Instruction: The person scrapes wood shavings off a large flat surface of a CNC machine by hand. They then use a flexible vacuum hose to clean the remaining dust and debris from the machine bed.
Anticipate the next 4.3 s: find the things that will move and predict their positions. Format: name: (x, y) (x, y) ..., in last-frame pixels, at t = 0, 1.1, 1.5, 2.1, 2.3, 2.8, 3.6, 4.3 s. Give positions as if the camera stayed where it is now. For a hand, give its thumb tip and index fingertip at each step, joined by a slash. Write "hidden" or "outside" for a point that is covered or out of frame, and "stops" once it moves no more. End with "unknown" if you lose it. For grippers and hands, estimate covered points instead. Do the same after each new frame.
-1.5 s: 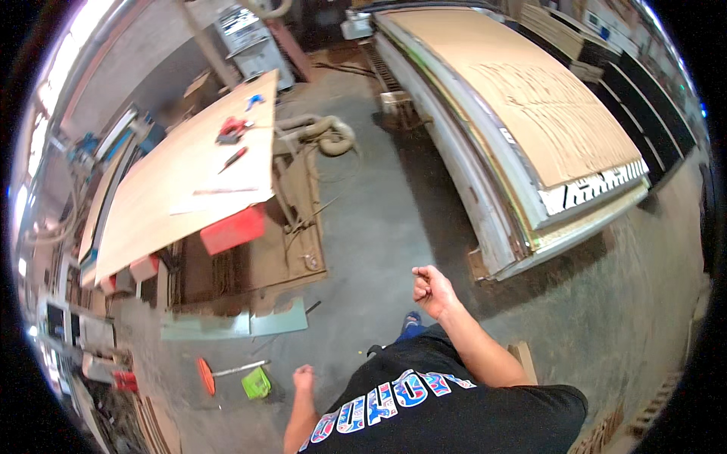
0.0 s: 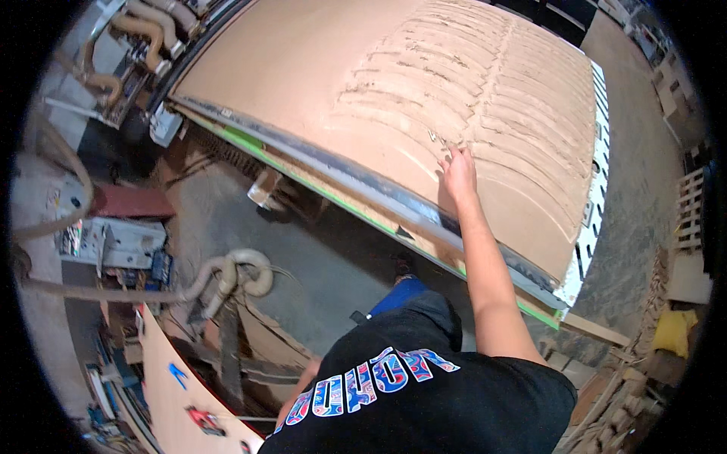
handful of wood shavings: hidden hidden (366, 84) (376, 84) (378, 83) (406, 70) (450, 26) (456, 22)
left hand: (324, 355)/(325, 357) (314, 103)/(301, 81) stops
right hand: (440, 162)/(451, 147) (420, 150)/(425, 142) (400, 119)/(403, 116) (377, 88)/(378, 86) (379, 87)/(380, 84) (411, 64)/(409, 69) (448, 26)/(454, 29) (454, 24)/(459, 26)

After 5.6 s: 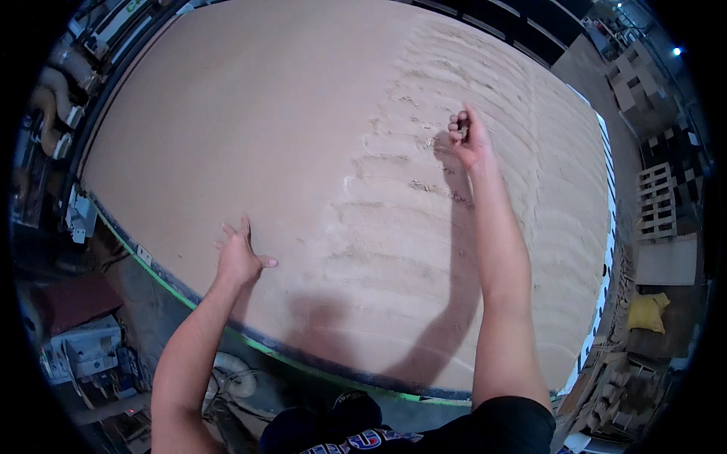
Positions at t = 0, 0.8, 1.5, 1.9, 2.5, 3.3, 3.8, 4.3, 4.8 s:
handful of wood shavings: (463, 129) (517, 170) (494, 174) hidden hidden (505, 451) outside outside (590, 400)
left hand: (274, 265)/(239, 214) (271, 263)/(237, 213) (272, 261)/(238, 212) (274, 260)/(239, 208) (275, 260)/(239, 210) (273, 243)/(255, 211) (449, 308)/(447, 298) (545, 387)/(548, 385) (607, 405)/(609, 402)
right hand: (463, 101)/(457, 112) (515, 153)/(509, 160) (492, 148)/(480, 155) (459, 161)/(456, 163) (411, 185)/(418, 181) (529, 437)/(527, 436) outside outside (600, 391)/(602, 387)

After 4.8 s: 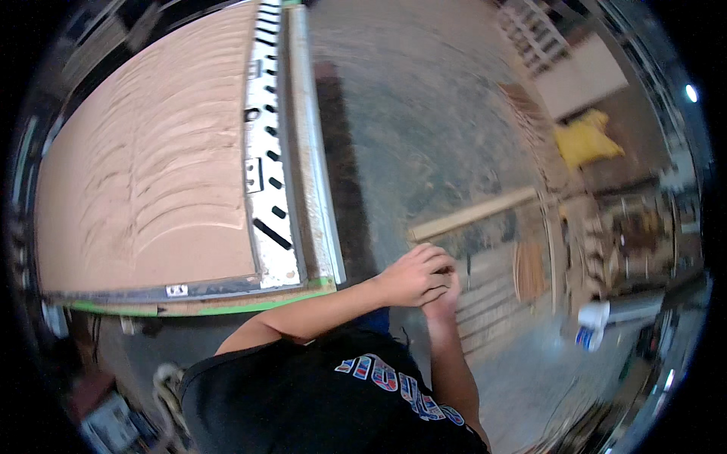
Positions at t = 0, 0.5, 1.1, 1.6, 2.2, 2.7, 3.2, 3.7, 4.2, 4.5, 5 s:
handful of wood shavings: (429, 285) (471, 144) (368, 19) outside outside outside (192, 26) stops
handful of wood shavings: hidden hidden hidden hidden (141, 45) (141, 45) (141, 45) (141, 45) (141, 45) (139, 53) (137, 62)
left hand: (444, 291)/(448, 281) (255, 118)/(241, 118) (230, 154)/(229, 163) (220, 110)/(215, 113) outside outside (193, 31)/(191, 40) (200, 12)/(206, 18) (159, 37)/(158, 41) (170, 32)/(170, 37) (174, 21)/(175, 25)
right hand: (451, 264)/(441, 257) (471, 133)/(471, 138) (360, 15)/(363, 16) outside outside outside (170, 7)/(171, 10) (141, 41)/(140, 45) (146, 52)/(145, 55) (142, 62)/(141, 65) (140, 71)/(139, 74)

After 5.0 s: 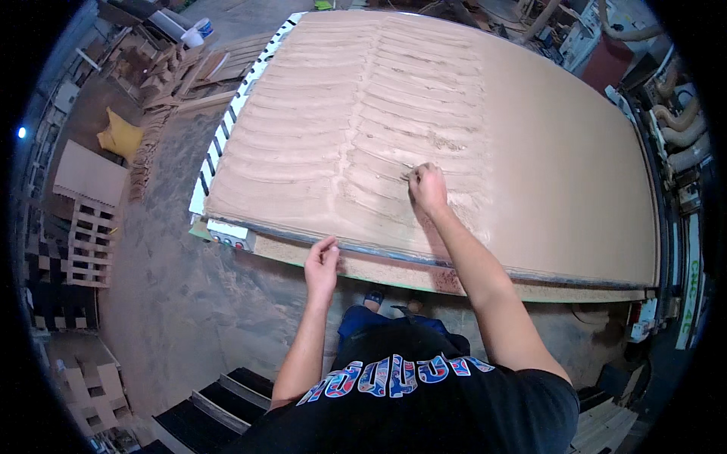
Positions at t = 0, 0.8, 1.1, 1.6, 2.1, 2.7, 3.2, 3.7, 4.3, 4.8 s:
handful of wood shavings: (410, 174) (355, 244) (359, 249) (350, 241) (314, 262) (335, 226) (357, 238) (370, 237) (381, 228) (378, 232)
left hand: (337, 249)/(335, 238) (344, 238)/(351, 230) (351, 240)/(359, 235) (342, 234)/(350, 226) (308, 258)/(313, 250) (325, 225)/(332, 216) (342, 233)/(350, 226) (354, 232)/(362, 225) (364, 225)/(372, 219) (363, 227)/(371, 221)
right hand: (413, 178)/(414, 175) (419, 213)/(418, 202) (426, 208)/(424, 202) (407, 146)/(406, 139) (374, 137)/(374, 133) (352, 196)/(351, 193) (447, 149)/(449, 145) (440, 155)/(440, 154) (408, 199)/(402, 194) (454, 212)/(463, 197)

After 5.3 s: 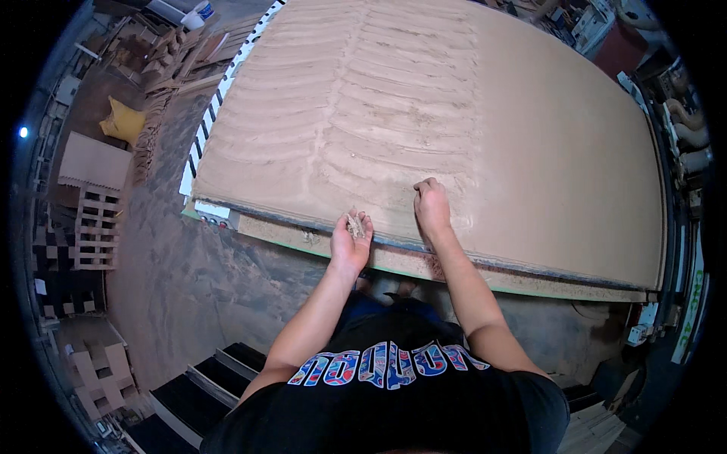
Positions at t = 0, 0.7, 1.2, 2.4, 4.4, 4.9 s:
handful of wood shavings: (356, 226) (338, 253) (273, 248) (211, 215) hidden hidden
left hand: (344, 215)/(352, 211) (326, 242)/(334, 234) (267, 241)/(277, 231) (170, 318)/(170, 318) outside outside
right hand: (420, 194)/(417, 187) (407, 202)/(410, 187) (349, 226)/(347, 218) (160, 192)/(160, 186) outside outside

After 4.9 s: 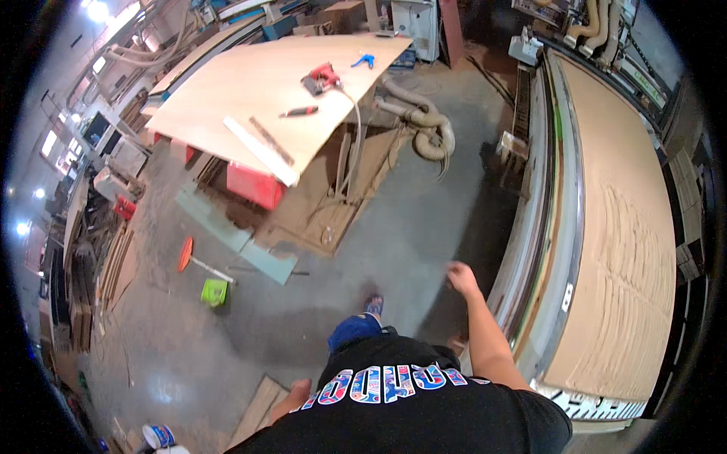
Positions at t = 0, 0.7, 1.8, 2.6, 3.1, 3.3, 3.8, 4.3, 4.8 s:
flexible ribbed vacuum hose with nozzle: (420, 118) (420, 118) (420, 118) (413, 125) (408, 87) (413, 67) (473, 33) (546, 67) (562, 83)
left hand: (315, 380)/(314, 383) (428, 109)/(425, 105) (374, 57)/(353, 51) (371, 44)/(351, 47) (377, 52)/(354, 48) (375, 56)/(353, 49) (385, 40)/(371, 29) (498, 90)/(499, 68) (529, 84)/(526, 67)
right hand: (445, 280)/(443, 276) (494, 253)/(492, 255) (436, 111)/(438, 114) (405, 123)/(411, 120) (406, 79)/(407, 89) (416, 59)/(413, 71) (481, 31)/(472, 37) (559, 70)/(547, 64) (562, 88)/(556, 86)

